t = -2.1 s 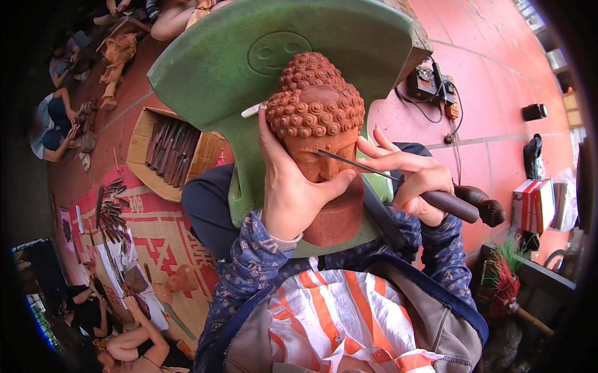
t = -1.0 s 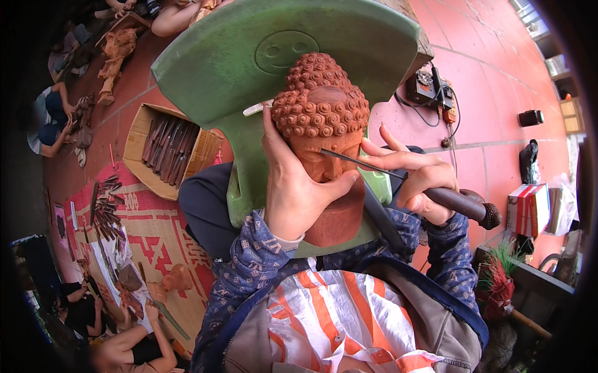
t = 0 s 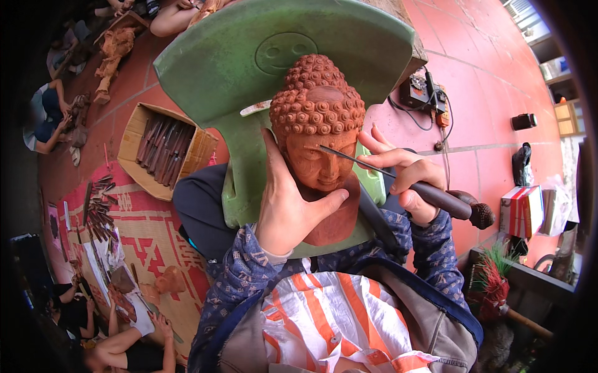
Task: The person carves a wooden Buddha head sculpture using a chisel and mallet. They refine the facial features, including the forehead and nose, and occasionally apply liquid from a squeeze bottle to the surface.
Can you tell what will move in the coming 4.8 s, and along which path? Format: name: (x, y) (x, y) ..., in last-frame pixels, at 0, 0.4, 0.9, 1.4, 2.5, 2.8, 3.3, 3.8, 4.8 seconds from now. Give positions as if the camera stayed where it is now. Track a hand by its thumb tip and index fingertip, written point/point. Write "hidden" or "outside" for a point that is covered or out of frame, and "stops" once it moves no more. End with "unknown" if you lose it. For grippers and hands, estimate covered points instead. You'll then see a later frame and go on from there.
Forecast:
dark-handled carving chisel: (406, 182) (416, 177) (418, 176) (414, 174) (421, 163) (416, 169) (420, 164) stops
right hand: (408, 207)/(399, 191) (404, 198)/(400, 190) (406, 197)/(403, 189) (402, 195)/(403, 184) (412, 176)/(410, 174) (399, 188)/(400, 178) (417, 180)/(412, 174) (410, 187)/(407, 182) (407, 181)/(402, 176)

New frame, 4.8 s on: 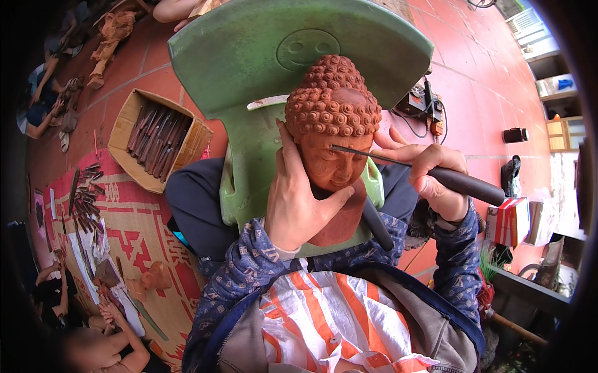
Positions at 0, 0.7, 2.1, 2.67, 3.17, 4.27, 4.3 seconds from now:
dark-handled carving chisel: (431, 173) (433, 170) (438, 162) (437, 162) (427, 170) (436, 157) (436, 157)
right hand: (419, 188)/(411, 181) (419, 187)/(413, 180) (421, 182)/(416, 173) (419, 184)/(416, 178) (406, 190)/(406, 181) (416, 177)/(413, 172) (416, 177)/(415, 171)

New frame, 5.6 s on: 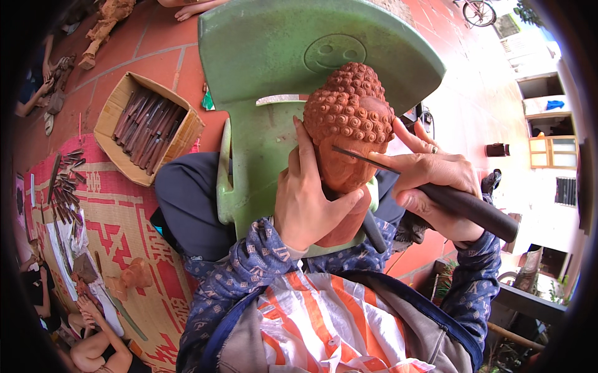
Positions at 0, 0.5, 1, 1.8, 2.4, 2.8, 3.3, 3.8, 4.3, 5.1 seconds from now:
dark-handled carving chisel: (429, 189) (448, 166) (445, 168) (446, 161) (445, 162) (446, 155) (441, 160) (449, 172) (436, 185) (448, 161)
wooden Buddha head: (348, 152) (348, 153) (348, 152) (349, 152) (349, 152) (349, 152) (349, 152) (343, 154) stops
right hand: (396, 203)/(400, 193) (429, 188)/(426, 176) (418, 190)/(423, 174) (419, 182)/(424, 167) (411, 184)/(421, 170) (412, 175)/(422, 165) (409, 183)/(414, 170) (460, 167)/(449, 166) (444, 179)/(434, 179) (415, 175)/(417, 167)

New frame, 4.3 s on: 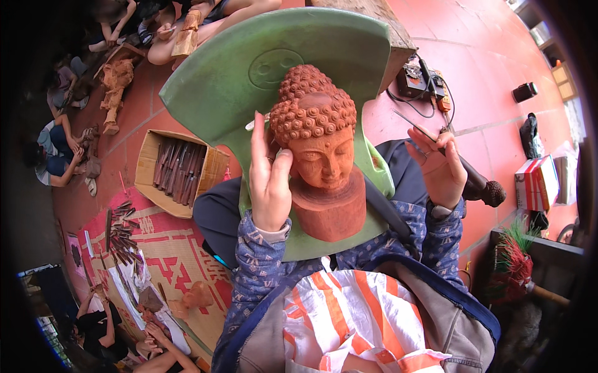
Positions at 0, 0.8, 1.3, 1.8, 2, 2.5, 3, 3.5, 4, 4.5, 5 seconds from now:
dark-handled carving chisel: (445, 152) (401, 125) (397, 127) (390, 118) (389, 115) (385, 114) (387, 122) (388, 116) (416, 72) (459, 158) (428, 241)
left hand: (286, 147)/(258, 116) (352, 206)/(282, 142) (356, 207)/(283, 142) (359, 207)/(284, 143) (359, 209)/(285, 143) (360, 209)/(287, 143) (359, 209)/(287, 144) (361, 211)/(288, 144) (358, 208)/(284, 141) (343, 207)/(287, 151) (354, 260)/(363, 236)
right hand: (451, 143)/(440, 146) (364, 154)/(374, 143) (363, 162)/(383, 143) (351, 156)/(374, 144) (350, 153)/(372, 139) (351, 154)/(374, 139) (353, 158)/(369, 147) (350, 160)/(365, 145) (445, 73)/(429, 83) (471, 152)/(458, 154) (405, 265)/(402, 247)

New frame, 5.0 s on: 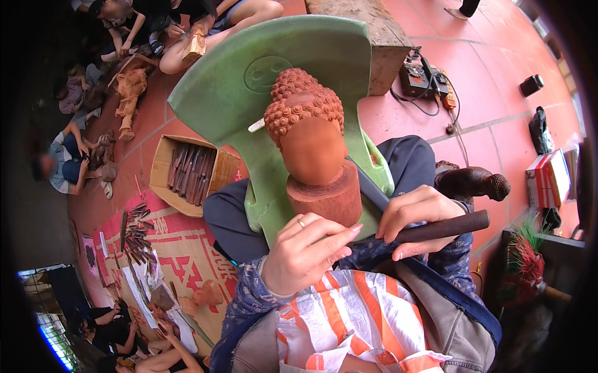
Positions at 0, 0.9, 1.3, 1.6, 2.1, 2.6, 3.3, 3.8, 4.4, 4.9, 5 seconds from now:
dark-handled carving chisel: (420, 233) (284, 254) (286, 248) (265, 231) (270, 209) (274, 208) (277, 209) (278, 208) (277, 210) (271, 208) (271, 207)
left hand: (346, 253)/(354, 229) (334, 242)/(330, 239) (317, 248)/(324, 230) (290, 226)/(288, 214) (280, 213)/(273, 202) (287, 217)/(276, 205) (290, 212)/(281, 206) (290, 212)/(282, 204) (290, 213)/(282, 206) (284, 210)/(277, 203) (285, 209)/(277, 202)
right hand: (397, 258)/(394, 240) (368, 222)/(369, 226) (367, 192)/(372, 202) (354, 184)/(362, 122) (326, 215)/(350, 130) stops

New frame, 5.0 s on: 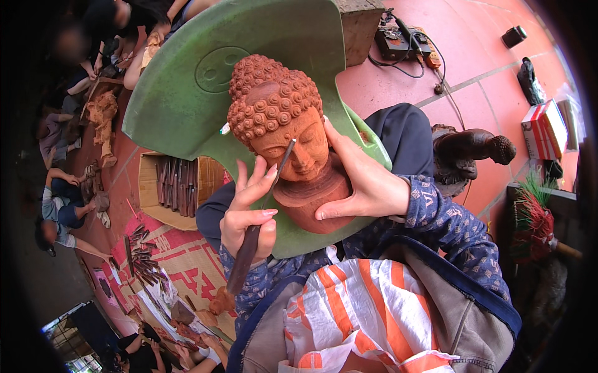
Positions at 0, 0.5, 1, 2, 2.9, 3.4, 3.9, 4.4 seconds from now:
dark-handled carving chisel: (259, 219) (257, 216) (253, 211) (253, 210) (239, 209) (241, 205) (238, 211) (234, 205)
left hand: (274, 218)/(264, 212) (274, 213)/(262, 208) (268, 206)/(258, 202) (266, 208)/(251, 202) (250, 208)/(239, 200) (256, 203)/(242, 198) (254, 213)/(239, 203) (249, 208)/(234, 199)

